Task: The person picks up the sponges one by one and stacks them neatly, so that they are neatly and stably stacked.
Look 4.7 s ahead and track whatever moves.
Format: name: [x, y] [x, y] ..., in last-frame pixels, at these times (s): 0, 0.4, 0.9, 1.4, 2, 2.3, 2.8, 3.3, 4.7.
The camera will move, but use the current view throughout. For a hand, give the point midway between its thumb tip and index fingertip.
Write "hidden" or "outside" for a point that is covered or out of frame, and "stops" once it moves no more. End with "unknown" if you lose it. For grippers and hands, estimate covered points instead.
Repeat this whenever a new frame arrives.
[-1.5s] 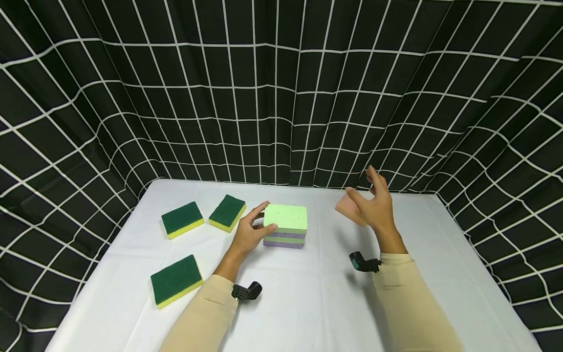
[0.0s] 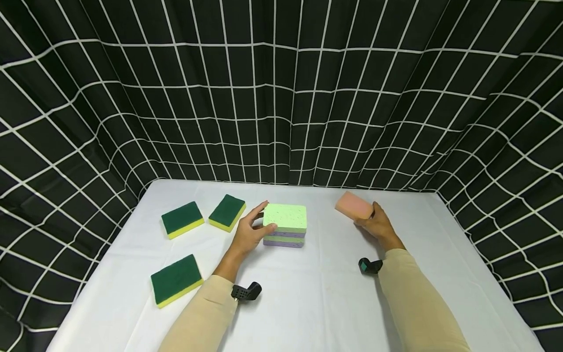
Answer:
pink-orange sponge: [355, 206] [355, 206] [359, 199] [351, 194] [340, 196] [330, 197] [309, 201] [291, 205] [286, 211]
right hand: [371, 211] [373, 211] [377, 203] [370, 198] [360, 202] [350, 203] [329, 204] [310, 205] [304, 207]

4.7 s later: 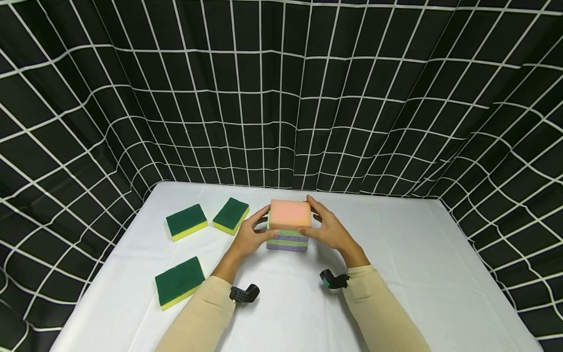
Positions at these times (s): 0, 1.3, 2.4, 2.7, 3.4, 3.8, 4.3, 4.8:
pink-orange sponge: [290, 214] [303, 221] stops
green and yellow sponge: [180, 283] [180, 283] [182, 282] [182, 281] [184, 258] [206, 234] [237, 213] [258, 205]
left hand: [279, 218] [205, 229] [174, 276] [176, 283] [180, 260] [200, 236] [227, 213] [255, 202]

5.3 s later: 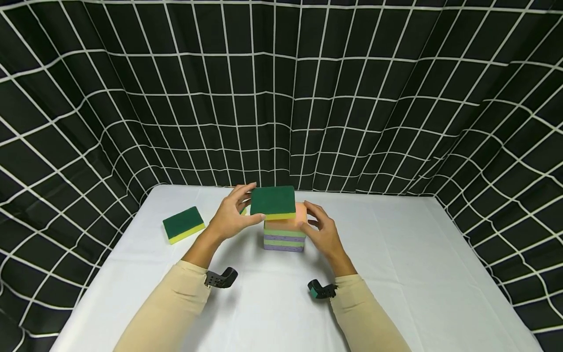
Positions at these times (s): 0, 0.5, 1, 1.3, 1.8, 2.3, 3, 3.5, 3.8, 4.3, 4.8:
green and yellow sponge: [273, 202] [283, 203] [286, 205] stops
left hand: [265, 199] [275, 199] [280, 201] [281, 203] [279, 204] [280, 203] [279, 203] [280, 202] [277, 199] [248, 187] [203, 182]

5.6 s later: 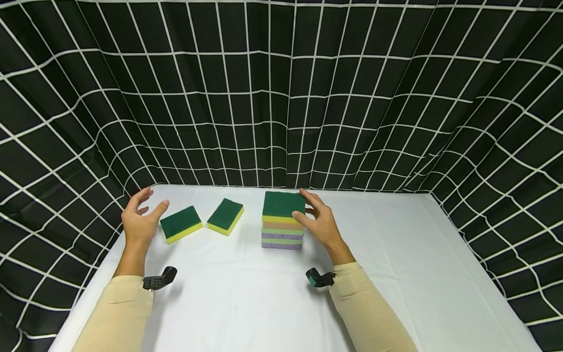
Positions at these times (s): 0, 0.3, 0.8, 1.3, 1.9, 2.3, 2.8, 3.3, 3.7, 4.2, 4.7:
green and yellow sponge: [181, 224] [181, 224] [181, 224] [181, 222] [171, 218] [171, 207] [181, 197] [197, 187] [215, 183] [243, 185] [259, 188]
left hand: [162, 195] [162, 204] [170, 214] [173, 226] [164, 220] [163, 209] [172, 200] [189, 189] [207, 186] [234, 186] [251, 187]

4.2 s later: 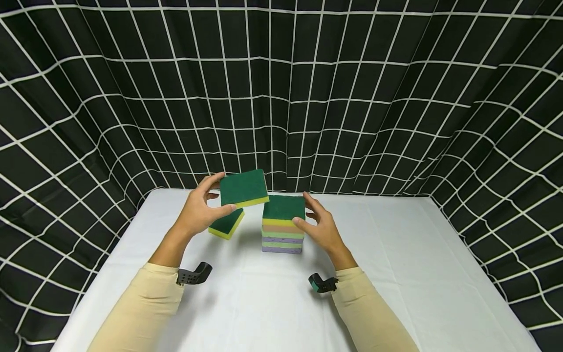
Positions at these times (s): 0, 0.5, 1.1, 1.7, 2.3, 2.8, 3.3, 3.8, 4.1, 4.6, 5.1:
green and yellow sponge: [244, 189] [260, 191] [272, 194] [281, 198] [284, 202] stops
left hand: [235, 189] [251, 190] [264, 192] [274, 195] [277, 197] [277, 197] [277, 197] [276, 196] [271, 191] [232, 171] [204, 179]
right hand: [304, 205] [304, 206] [304, 206] [304, 206] [303, 206] [305, 204] [306, 191] stops

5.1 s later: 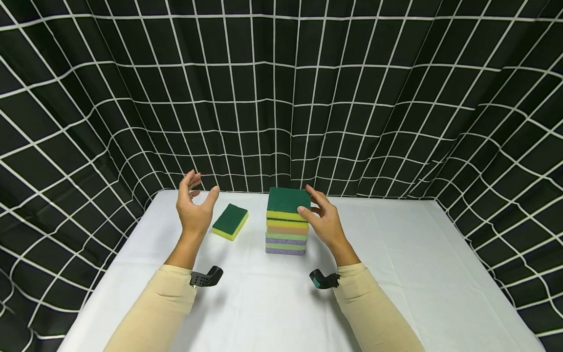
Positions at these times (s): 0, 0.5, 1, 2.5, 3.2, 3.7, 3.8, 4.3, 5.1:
green and yellow sponge: [230, 221] [230, 221] [230, 221] [220, 222] [209, 212] [208, 204] [209, 202] [218, 192] [242, 175]
left hand: [210, 180] [209, 202] [221, 219] [217, 227] [205, 218] [203, 210] [203, 208] [209, 196] [233, 179]

